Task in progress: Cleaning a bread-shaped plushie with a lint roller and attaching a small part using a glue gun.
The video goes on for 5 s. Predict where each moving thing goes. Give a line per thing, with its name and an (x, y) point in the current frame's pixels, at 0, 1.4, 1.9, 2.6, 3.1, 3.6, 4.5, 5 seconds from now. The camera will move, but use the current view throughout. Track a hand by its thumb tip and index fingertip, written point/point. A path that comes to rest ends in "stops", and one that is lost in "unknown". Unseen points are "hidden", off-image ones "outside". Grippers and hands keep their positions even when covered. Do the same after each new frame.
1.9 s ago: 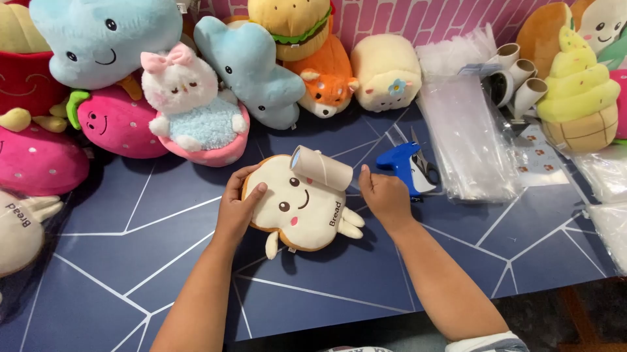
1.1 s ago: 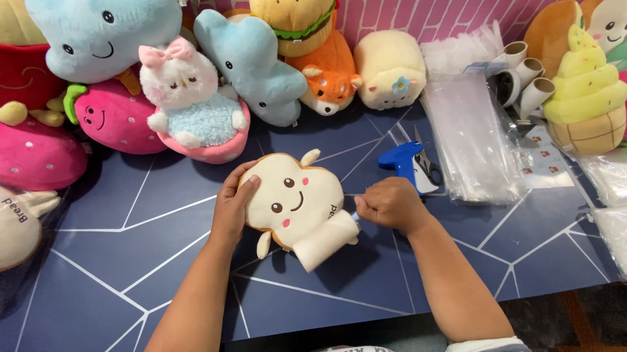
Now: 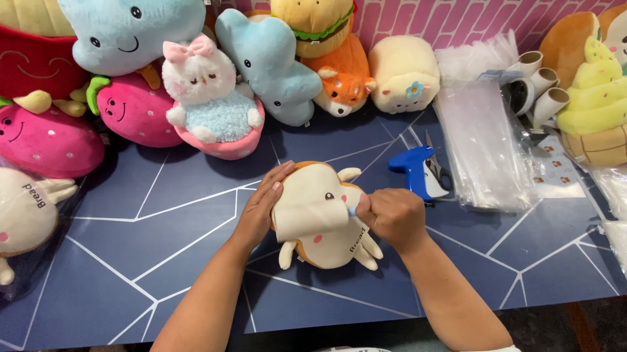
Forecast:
bread-slice plushie: (319, 215) (309, 210) (304, 205) (300, 200) (309, 204) (310, 205) (312, 203) (320, 208)
lint roller with blue handle: (312, 218) (327, 229) (333, 238) (336, 177) (333, 186) (330, 182) stops
left hand: (279, 185)/(295, 167) (265, 178)/(274, 168) (280, 192)/(270, 161) (275, 189)/(265, 154) (283, 192)/(273, 158) (286, 192)/(278, 161) (280, 186)/(279, 162) (266, 186)/(287, 167)
right hand: (364, 195)/(378, 216) (363, 196)/(385, 215) (365, 197)/(387, 217) (375, 178)/(388, 204) (372, 182)/(384, 206) (369, 182)/(381, 206) (375, 182)/(387, 206) (376, 181)/(385, 208)

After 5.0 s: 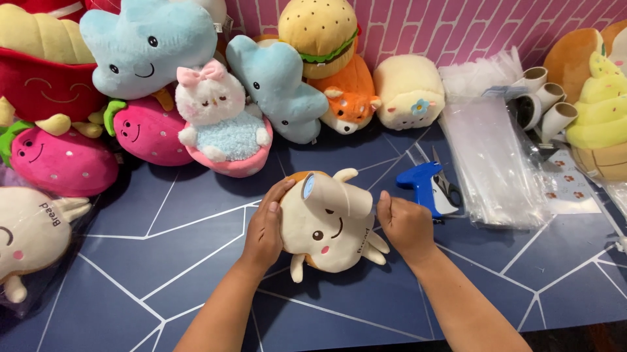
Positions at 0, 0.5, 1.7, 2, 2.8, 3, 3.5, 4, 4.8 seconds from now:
bread-slice plushie: (325, 224) (320, 222) (308, 217) (307, 216) (307, 212) (306, 215) (308, 212) (312, 209) (315, 214)
lint roller with blue handle: (338, 196) (314, 219) (341, 186) (339, 212) (342, 248) (336, 208) (322, 237) (307, 252) (317, 223)
left hand: (272, 202)/(293, 183) (248, 208)/(289, 184) (271, 203)/(269, 191) (270, 203)/(268, 190) (269, 198)/(268, 185) (269, 197)/(267, 185) (270, 195)/(269, 184) (266, 195)/(277, 176) (265, 194)/(281, 177)
right hand: (382, 196)/(391, 223) (362, 214)/(373, 236) (381, 190)/(391, 214) (379, 198)/(393, 220) (373, 209)/(394, 227) (378, 198)/(393, 220) (365, 214)/(384, 233) (352, 225)/(370, 238) (362, 209)/(377, 229)

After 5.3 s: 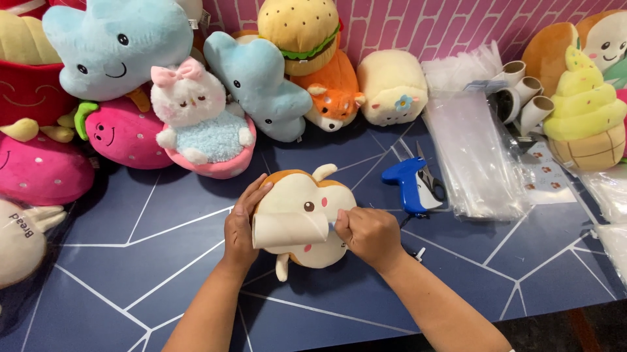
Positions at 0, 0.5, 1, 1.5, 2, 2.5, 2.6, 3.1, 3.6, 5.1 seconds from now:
bread-slice plushie: (304, 218) (302, 216) (296, 211) (289, 203) (305, 208) (293, 210) (292, 210) (298, 213) (296, 210) (277, 203)
lint roller with blue handle: (290, 229) (307, 198) (323, 181) (323, 231) (335, 183) (318, 207) (308, 229) (308, 217) (319, 195) (314, 227)
left hand: (239, 207)/(272, 185) (265, 201)/(266, 178) (263, 194)/(259, 173) (253, 194)/(245, 175) (285, 227)/(257, 176) (274, 214)/(253, 177) (274, 214)/(252, 176) (288, 228)/(264, 177) (279, 215)/(255, 176) (251, 203)/(254, 183)
right hand: (340, 213)/(353, 229) (349, 193)/(358, 219) (360, 192)/(365, 200) (357, 198)/(377, 219) (372, 184)/(382, 211) (356, 197)/(368, 219) (347, 206)/(364, 226) (354, 200)/(361, 225) (358, 190)/(366, 215) (350, 202)/(369, 221)

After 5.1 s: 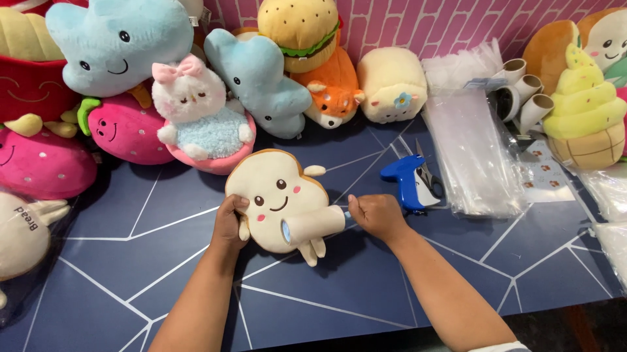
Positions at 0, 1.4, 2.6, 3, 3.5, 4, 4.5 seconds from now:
bread-slice plushie: (276, 199) (296, 202) (291, 199) (288, 198) (282, 193) (271, 193) (279, 198)
lint roller with blue handle: (313, 224) (316, 190) (317, 194) (316, 186) (302, 245) (307, 215) (311, 223)
left hand: (251, 199)/(254, 179) (280, 219)/(253, 169) (270, 212)/(247, 171) (263, 208)/(244, 171) (258, 208)/(238, 172) (240, 202)/(239, 178) (251, 217)/(236, 173)
right hand: (349, 199)/(367, 218) (360, 183)/(361, 208) (355, 189)/(361, 214) (355, 185)/(363, 211) (339, 210)/(356, 224) (347, 195)/(362, 216) (349, 196)/(365, 216)

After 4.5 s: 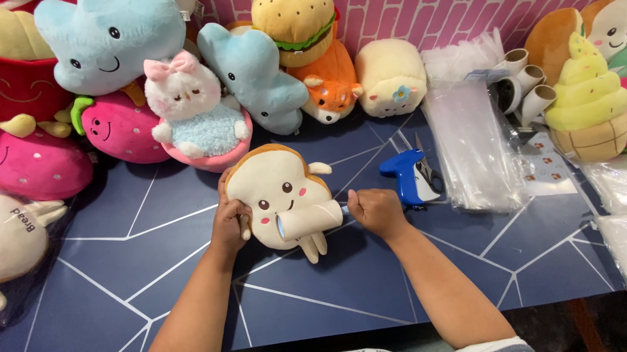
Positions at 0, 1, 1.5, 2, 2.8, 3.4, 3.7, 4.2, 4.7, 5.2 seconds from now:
bread-slice plushie: (277, 196) (300, 223) (294, 243) (294, 247) (302, 240) (297, 219) (297, 218) (293, 212) (287, 209) (284, 206)
lint roller with blue handle: (310, 220) (342, 160) (330, 178) (330, 179) (335, 164) (309, 193) (300, 204) (292, 177) (289, 182) (320, 189)
left hand: (249, 215)/(233, 171) (244, 192)/(246, 183) (258, 215)/(282, 190) (267, 204)/(274, 203) (272, 198)/(276, 198) (253, 187)/(259, 187) (252, 183)/(262, 184) (247, 187)/(257, 188) (241, 180)/(250, 184) (242, 178)/(252, 182)
right hand: (349, 193)/(365, 213) (372, 187)/(377, 190) (362, 200)/(367, 198) (360, 203)/(366, 194) (361, 188)/(368, 182) (346, 206)/(348, 196) (333, 193)/(351, 199) (333, 173)/(345, 189) (330, 177)/(343, 191) (356, 190)/(367, 209)

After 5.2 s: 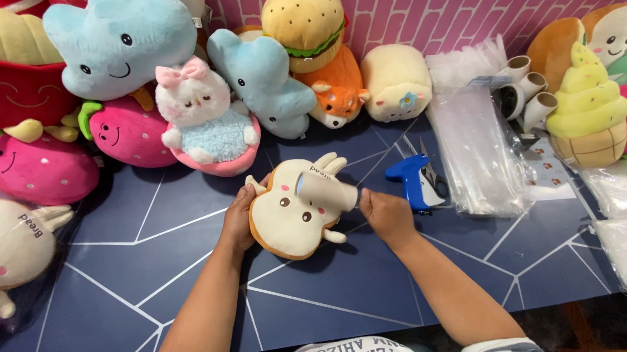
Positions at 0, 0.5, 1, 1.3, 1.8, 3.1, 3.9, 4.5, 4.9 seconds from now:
lint roller with blue handle: (327, 192) (325, 193) (331, 182) (339, 170) (339, 168) (340, 169) (337, 170) (358, 154) (337, 171)
right hand: (363, 193)/(374, 212) (363, 189)/(373, 210) (368, 185)/(376, 209) (369, 183)/(376, 202) (366, 182)/(370, 200) (370, 182)/(376, 199) (366, 184)/(373, 204) (390, 172)/(392, 194) (365, 185)/(371, 203)

